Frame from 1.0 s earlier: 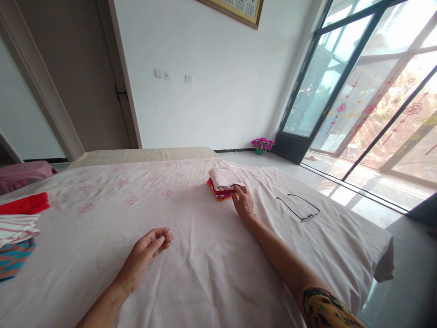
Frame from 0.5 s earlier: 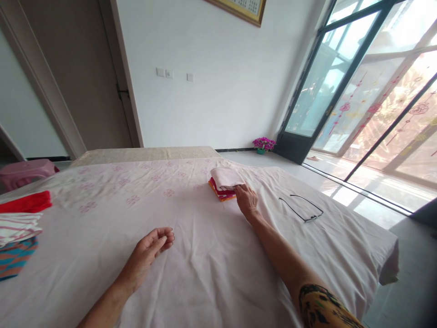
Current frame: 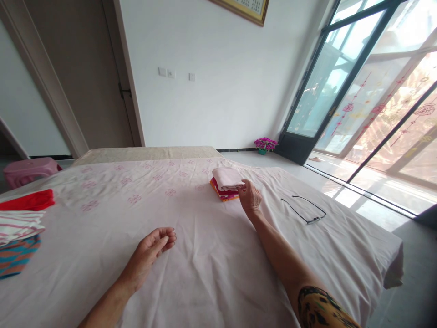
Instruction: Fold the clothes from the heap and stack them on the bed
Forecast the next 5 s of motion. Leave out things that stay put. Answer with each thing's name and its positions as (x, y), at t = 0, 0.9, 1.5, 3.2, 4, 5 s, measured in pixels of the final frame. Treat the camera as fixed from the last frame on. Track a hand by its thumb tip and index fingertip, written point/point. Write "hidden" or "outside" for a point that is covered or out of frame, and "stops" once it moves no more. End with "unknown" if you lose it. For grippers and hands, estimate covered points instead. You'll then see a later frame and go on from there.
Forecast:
white garment with red stripes: (20, 225) (20, 225) (20, 225) outside (133, 240) (121, 248)
left hand: (168, 235)/(173, 233) (168, 236)/(173, 233) (166, 236)/(169, 232) (83, 201)/(83, 197) (103, 233)/(104, 231) (83, 231)/(96, 230)
right hand: (242, 187)/(242, 183) (227, 175)/(226, 167) (211, 179)/(207, 173) (184, 215)/(181, 207) (175, 229)/(176, 227) (179, 220)/(180, 221)

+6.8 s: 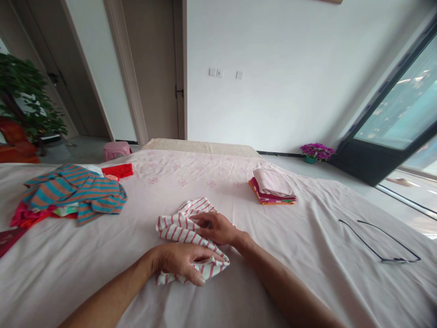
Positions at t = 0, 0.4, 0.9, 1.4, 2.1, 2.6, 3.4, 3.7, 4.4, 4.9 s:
white garment with red stripes: (191, 237) (200, 234) (200, 237) (209, 229) (191, 218) (185, 180) (192, 191) (194, 197) (192, 206) (190, 205)
left hand: (203, 293)/(228, 262) (197, 283)/(219, 260) (195, 274)/(214, 262) (185, 277)/(208, 242) (156, 201)/(156, 203) (145, 147)/(146, 147) (152, 211)/(159, 210) (148, 220)/(155, 219) (156, 222)/(161, 208) (135, 240)/(142, 238)
right hand: (199, 231)/(193, 222) (222, 213)/(216, 204) (207, 221)/(204, 207) (233, 198)/(232, 198) (248, 201)/(246, 204) (237, 155)/(240, 161) (235, 210)/(229, 199) (245, 217)/(235, 212) (234, 233)/(224, 218) (239, 228)/(234, 230)

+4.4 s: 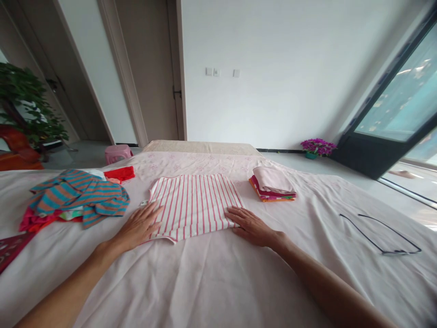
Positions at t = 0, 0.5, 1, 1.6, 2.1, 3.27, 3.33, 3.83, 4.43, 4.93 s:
white garment with red stripes: (194, 205) (192, 205) (194, 195) (193, 210) (193, 210) (194, 210) (195, 209) (191, 211) (190, 210) (191, 216)
left hand: (159, 222)/(164, 208) (140, 240)/(146, 238) (155, 202)/(153, 199) (147, 224)/(146, 218) (146, 222)/(147, 219) (175, 231)/(180, 213) (175, 231)/(179, 213) (157, 194)/(157, 189) (148, 195)/(149, 193) (149, 207)/(154, 206)
right hand: (235, 231)/(225, 216) (240, 226)/(235, 227) (234, 199)/(235, 190) (241, 209)/(239, 201) (238, 205)/(235, 200) (237, 212)/(235, 201) (237, 209)/(235, 199) (223, 185)/(218, 180) (227, 187)/(224, 186) (231, 197)/(224, 197)

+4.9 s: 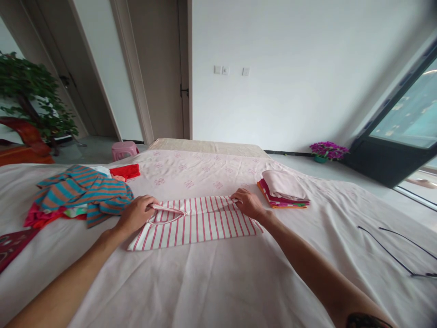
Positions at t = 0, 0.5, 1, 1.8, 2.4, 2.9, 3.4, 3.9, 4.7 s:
left hand: (153, 209)/(158, 207) (150, 208)/(155, 207) (169, 203)/(178, 201) (186, 221)/(190, 207) (185, 224)/(188, 210) stops
right hand: (239, 202)/(231, 201) (245, 208)/(237, 207) (241, 203)/(231, 196) (237, 207)/(238, 197) (239, 206)/(245, 198) (239, 207)/(244, 203) (234, 205)/(232, 192) (216, 201)/(218, 195) (225, 205)/(221, 199)

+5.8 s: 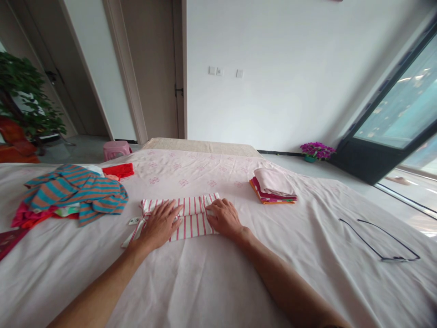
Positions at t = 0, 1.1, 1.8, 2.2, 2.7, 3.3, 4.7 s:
left hand: (180, 219)/(183, 207) (180, 219)/(183, 207) (180, 219)/(182, 207) (180, 219)/(182, 207) (180, 219)/(182, 207) (177, 218)/(182, 210) (172, 215)/(177, 208)
right hand: (211, 215)/(207, 209) (217, 208)/(214, 208) (202, 207)/(196, 202) (213, 204)/(213, 198) (208, 208)/(207, 206) (215, 206)/(212, 200) (201, 215)/(196, 203)

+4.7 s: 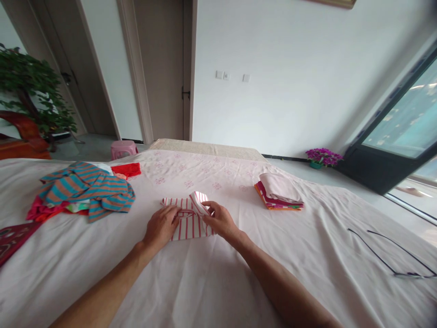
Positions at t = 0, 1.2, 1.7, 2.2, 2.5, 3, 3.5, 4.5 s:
white garment with red stripes: (188, 217) (181, 216) (182, 216) (184, 218) (180, 218) stops
left hand: (178, 216)/(183, 210) (166, 202)/(164, 195) (163, 210)/(166, 194) (182, 217)/(182, 205) (161, 206)/(167, 202) (169, 210)/(165, 214) unknown
right hand: (207, 218)/(202, 205) (174, 216)/(172, 204) (201, 204)/(193, 196) (191, 222)/(189, 205) (200, 215)/(200, 203) (200, 215)/(200, 203) (203, 214)/(201, 204) (200, 213)/(196, 210)

